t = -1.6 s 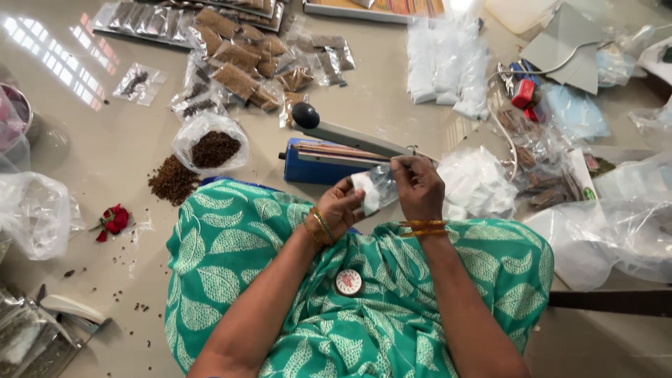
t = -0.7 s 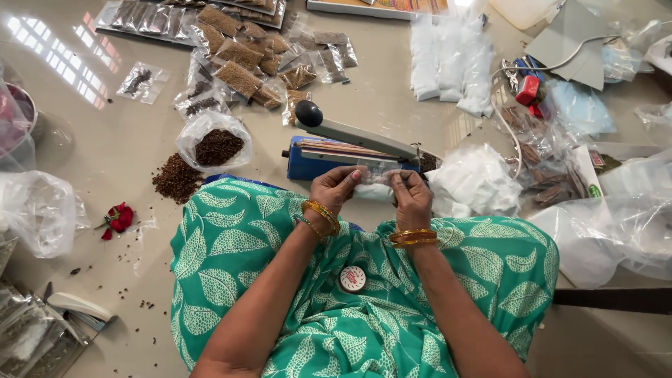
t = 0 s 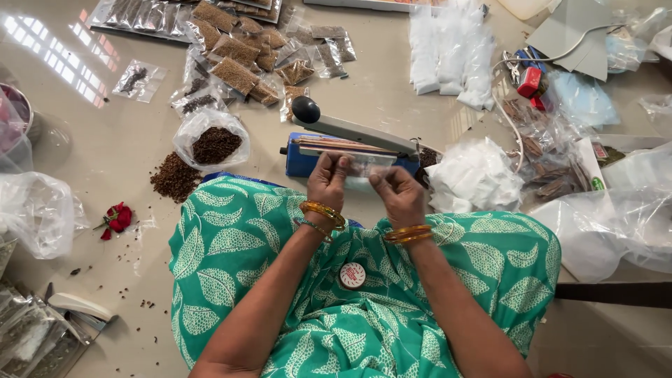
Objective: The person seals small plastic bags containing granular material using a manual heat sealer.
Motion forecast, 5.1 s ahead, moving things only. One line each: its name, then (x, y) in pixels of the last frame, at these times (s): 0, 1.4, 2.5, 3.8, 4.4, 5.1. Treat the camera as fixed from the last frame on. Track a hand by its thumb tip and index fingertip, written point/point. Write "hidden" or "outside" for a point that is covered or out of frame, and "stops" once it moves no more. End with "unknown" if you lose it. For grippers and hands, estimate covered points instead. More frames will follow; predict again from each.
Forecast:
small clear bag of white granules: (362, 169) (351, 169) (347, 166) (360, 168) (364, 165) (352, 160)
grey heat sealer lever with black knob: (357, 131) (357, 131) (357, 131) (345, 125) (348, 122) (354, 138)
right hand: (378, 178)/(376, 176) (362, 159)/(366, 162) (360, 147)/(363, 149) (244, 104)/(256, 70) (247, 111)/(271, 113) (307, 97)/(303, 84)

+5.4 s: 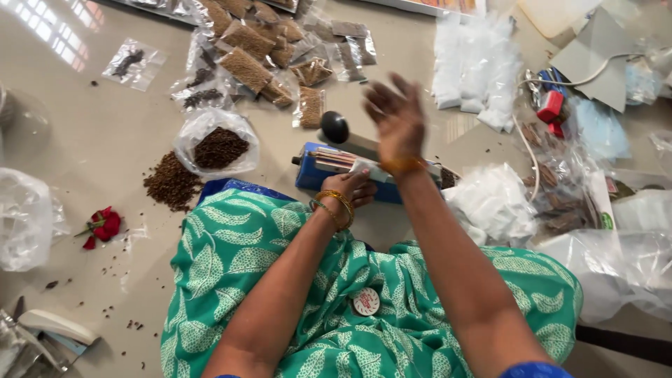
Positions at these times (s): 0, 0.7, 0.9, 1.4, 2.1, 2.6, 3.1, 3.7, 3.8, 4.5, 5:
small clear bag of white granules: (363, 168) (368, 174) (370, 179) (377, 197) (381, 204) (379, 204) (377, 208) (373, 198) (372, 197) (373, 184) (373, 184)
grey heat sealer lever with black knob: (370, 146) (370, 146) (370, 146) (370, 146) (370, 146) (370, 146) (370, 146) (370, 146) (370, 146) (370, 146) (380, 159)
left hand: (366, 172)/(367, 177) (369, 179)/(366, 185) (365, 181)/(361, 185) (366, 193)/(360, 188) (369, 202)/(364, 188) (373, 206)/(371, 189) (375, 208)/(371, 198) (361, 186)/(361, 186) (360, 183)/(360, 186) (361, 180)/(360, 183) (362, 171)/(363, 176)
right hand: (418, 90)/(391, 81) (390, 175)/(389, 183) (387, 178)/(388, 187) (395, 199)/(395, 202) (391, 201)/(391, 202) (378, 214)/(385, 204) (381, 210)/(386, 210) (388, 194)/(386, 197) (387, 191)/(387, 194) (410, 181)/(406, 189) (274, 123)/(290, 91)

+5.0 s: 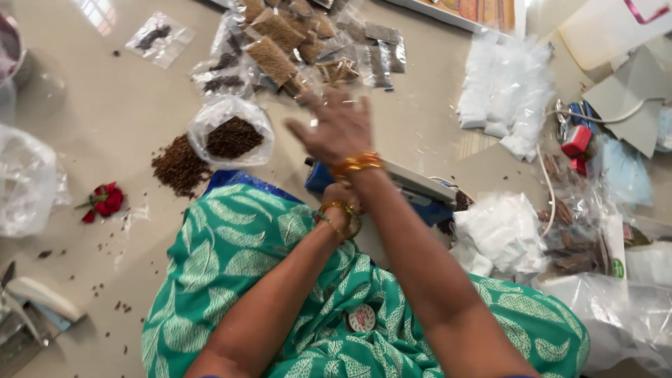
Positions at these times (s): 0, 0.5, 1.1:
grey heat sealer lever with black knob: (394, 171) (387, 173) (388, 184)
left hand: (373, 180)/(373, 185) (363, 177)/(362, 181) (352, 191)/(355, 195)
right hand: (289, 121)/(309, 89) (270, 126)/(298, 102) (269, 134)/(298, 125)

